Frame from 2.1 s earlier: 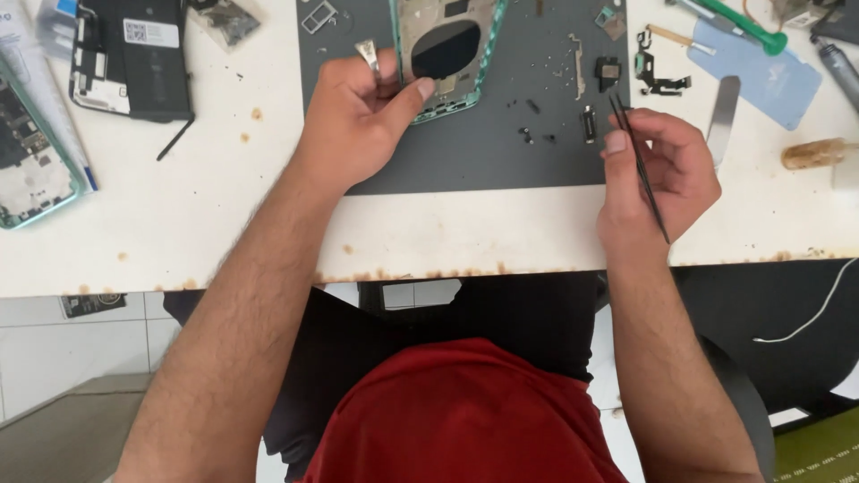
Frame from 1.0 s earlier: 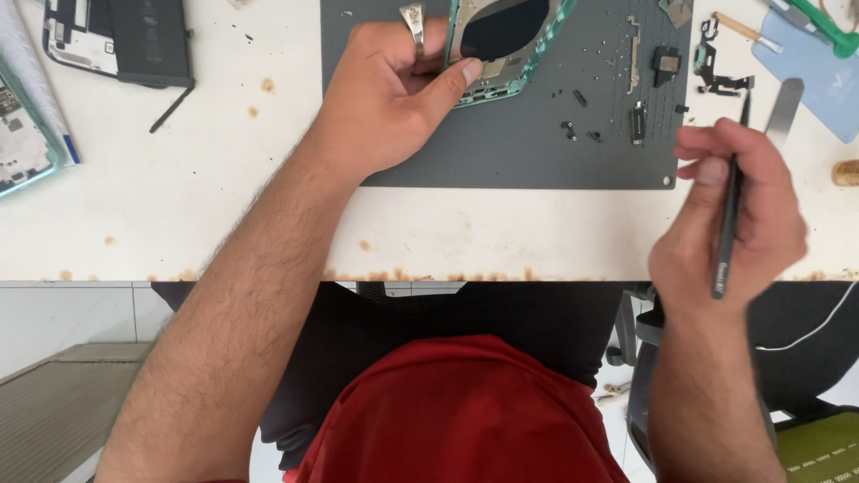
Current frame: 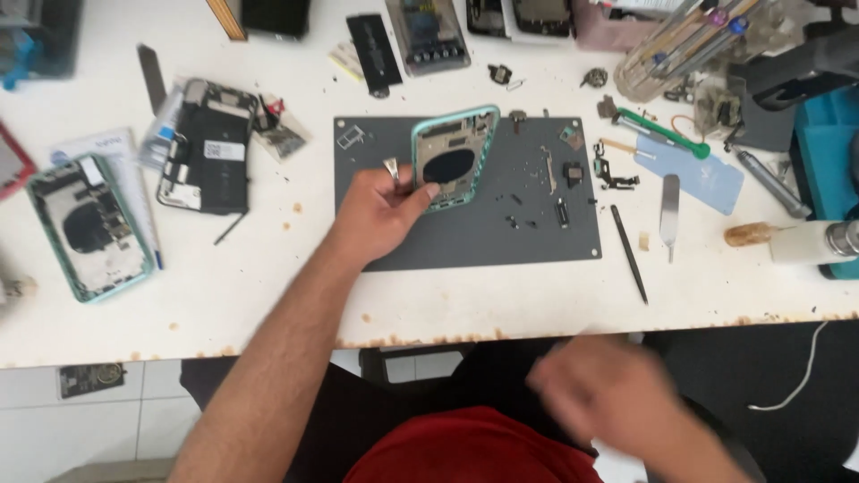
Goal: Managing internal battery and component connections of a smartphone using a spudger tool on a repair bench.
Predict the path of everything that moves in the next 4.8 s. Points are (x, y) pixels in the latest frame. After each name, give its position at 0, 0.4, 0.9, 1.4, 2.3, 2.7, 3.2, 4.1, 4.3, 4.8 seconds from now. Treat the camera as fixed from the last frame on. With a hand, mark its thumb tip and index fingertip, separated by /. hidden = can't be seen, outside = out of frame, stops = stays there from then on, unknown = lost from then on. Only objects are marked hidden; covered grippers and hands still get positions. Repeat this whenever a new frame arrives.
black tweezers: (629, 254) (629, 254) (629, 254) (629, 254) (631, 251) (690, 204) (590, 192) (554, 207) (551, 206) (538, 212)
left hand: (433, 188)/(390, 206) (430, 187)/(382, 200) (428, 187)/(379, 202) (430, 186)/(377, 198) (435, 190)/(391, 211) (433, 195)/(396, 213) (429, 194)/(435, 198) (434, 188)/(443, 170) stops
right hand: (546, 378)/(536, 376) (469, 433)/(450, 409) (526, 447)/(491, 427) (466, 419)/(453, 386) (637, 277)/(638, 275) (643, 234)/(640, 228) (547, 192)/(552, 179) (525, 204)/(524, 194) (522, 203)/(521, 194) (516, 205)/(509, 197)

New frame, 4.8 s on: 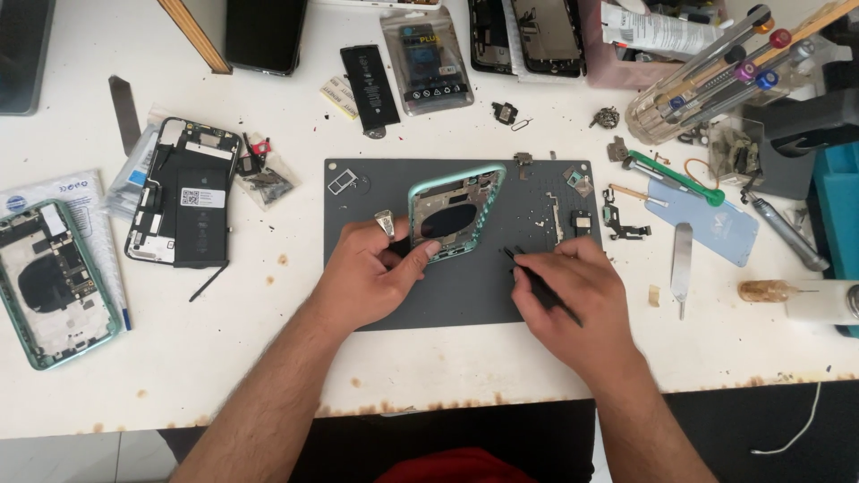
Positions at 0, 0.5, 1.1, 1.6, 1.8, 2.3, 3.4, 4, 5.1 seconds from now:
black tweezers: (545, 287) (562, 282) (555, 282) (560, 281) (568, 277) (558, 278) (516, 316) (500, 328) (509, 315)
left hand: (429, 249)/(440, 236) (425, 254)/(436, 240) (426, 256)/(438, 246) (425, 255)/(433, 253) (421, 258)/(425, 258) (421, 255)/(432, 250) (428, 255)/(441, 244) (424, 260)/(437, 245) (428, 258)/(443, 239)
right hand: (521, 270)/(513, 262) (532, 267)/(526, 258) (526, 269)/(522, 258) (531, 268)/(525, 259) (537, 265)/(534, 255) (531, 264)/(527, 254) (493, 292)/(483, 287) (484, 304)/(473, 301) (488, 304)/(479, 292)

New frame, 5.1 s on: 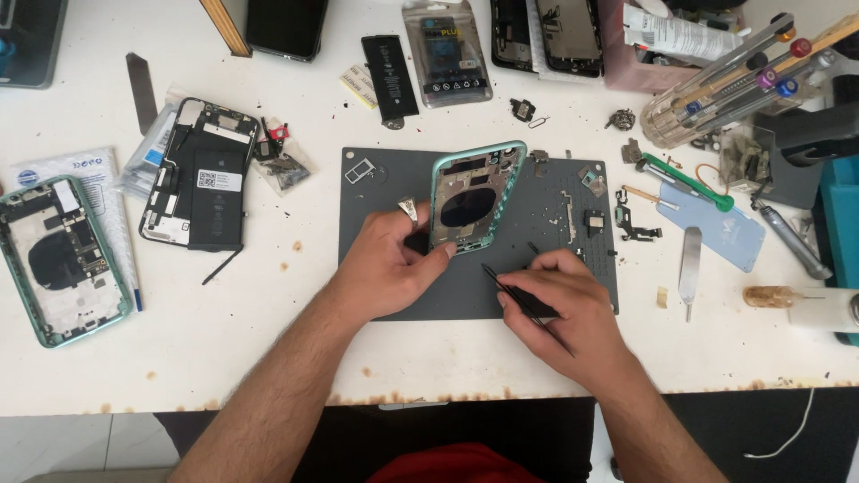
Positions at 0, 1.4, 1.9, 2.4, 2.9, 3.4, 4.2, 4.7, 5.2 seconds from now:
black tweezers: (529, 309) (594, 251) (585, 256) (538, 298) (501, 302) (492, 303) (502, 297) stops
left hand: (446, 250)/(462, 232) (434, 258)/(449, 246) (436, 256)/(453, 243) (438, 258)/(461, 235) (427, 263)/(454, 238) (430, 261)/(459, 228) (433, 260)/(462, 236) stops
right hand: (505, 298)/(497, 286) (610, 260)/(594, 237) (602, 260)/(580, 243) (497, 286)/(487, 271) (475, 281)/(465, 279) (475, 281)/(463, 279) (471, 282)/(458, 276) (471, 281)/(456, 271) (470, 283)/(455, 270)

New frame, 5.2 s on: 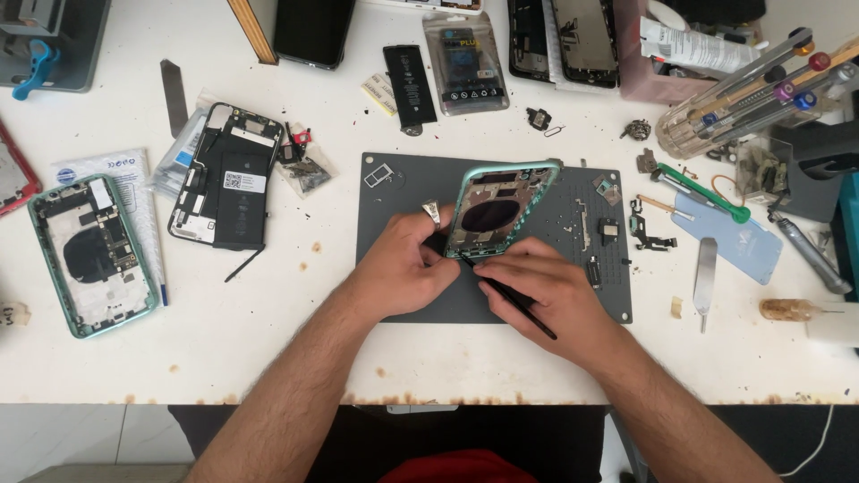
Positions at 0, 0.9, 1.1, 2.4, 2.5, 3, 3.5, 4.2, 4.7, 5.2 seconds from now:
mint green empty phone housing: (498, 211) (497, 211) (497, 207) (488, 172) (498, 147) (522, 115) (534, 134) stops
black tweezers: (511, 299) (509, 299) (511, 300) (629, 264) (645, 246) (626, 267) (550, 273) (553, 274) (554, 276) (561, 280)
left hand: (451, 268)/(474, 240) (454, 257)/(470, 244) (471, 211)/(489, 234) (435, 164)/(470, 137) (442, 143)/(520, 139) (443, 106)/(501, 130) (455, 126)/(536, 134) (462, 121)/(549, 132) (465, 121)/(555, 124) (454, 122)/(537, 121)
right hand: (484, 287)/(469, 274) (483, 287)/(471, 278) (484, 287)/(470, 279) (586, 254)/(580, 229) (602, 238)/(594, 211) (562, 247)/(570, 200) (520, 259)/(509, 239) (510, 258)/(504, 234) stops

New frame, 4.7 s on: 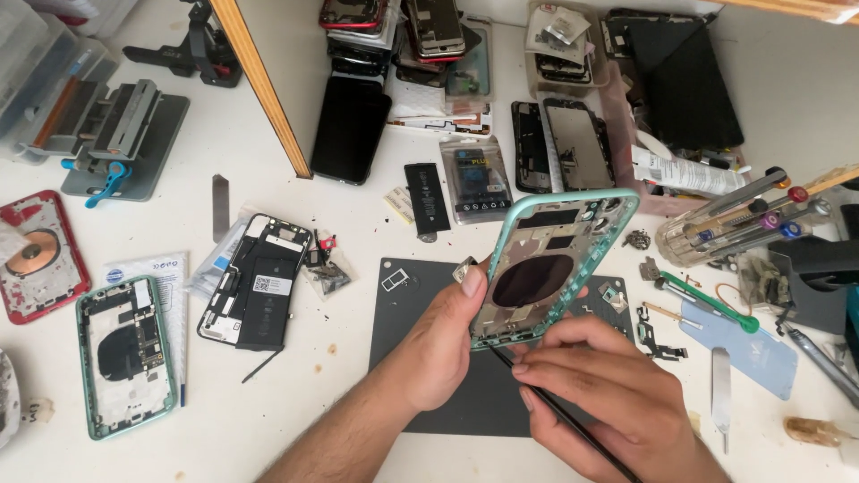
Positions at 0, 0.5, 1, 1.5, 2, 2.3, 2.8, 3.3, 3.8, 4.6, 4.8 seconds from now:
mint green empty phone housing: (544, 272) (540, 270) (535, 273) (540, 276) (540, 273) (541, 273) (542, 274) (538, 274) (547, 282) (555, 281) (558, 282)
left hand: (479, 269)/(559, 264) (469, 264)/(543, 257) (462, 265)/(530, 264) (469, 275)/(529, 280) (470, 271)/(538, 281) (467, 275)/(523, 315) (467, 281)/(459, 329) (459, 280)/(449, 327) (468, 290)/(499, 308) (476, 293)/(463, 334) (482, 292)/(508, 340)

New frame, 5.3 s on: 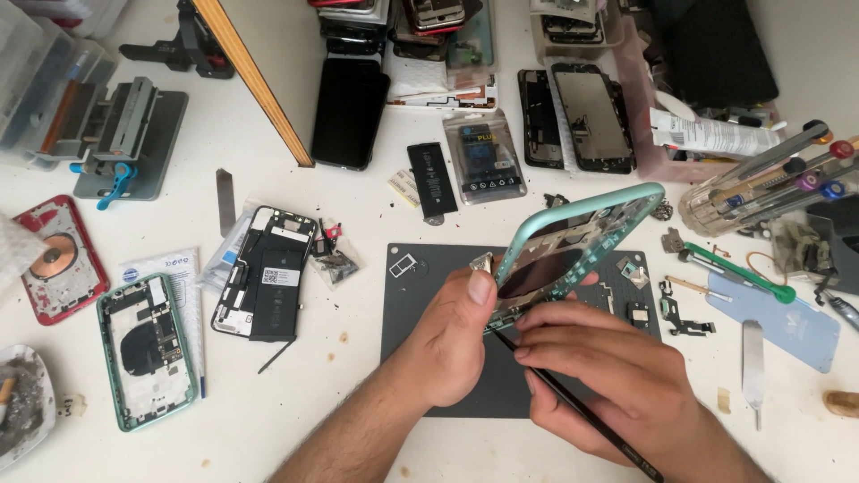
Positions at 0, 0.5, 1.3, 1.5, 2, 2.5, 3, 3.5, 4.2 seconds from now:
black tweezers: (578, 405) (580, 405) (578, 402) (580, 403) (581, 400) (589, 393) (588, 386) stops
left hand: (487, 274)/(558, 298) (488, 273)/(551, 307) (490, 273)/(560, 295) (489, 271)/(548, 306) (490, 269)/(553, 297) (490, 271)/(560, 282) (484, 276)/(565, 268) (488, 280)/(573, 275) (486, 280)/(567, 276)
right hand: (524, 372)/(520, 356) (525, 372)/(519, 356) (524, 367)/(521, 355) (526, 369)/(523, 356) (526, 367)/(521, 351) (529, 372)/(525, 346) (531, 361)/(520, 340) stops

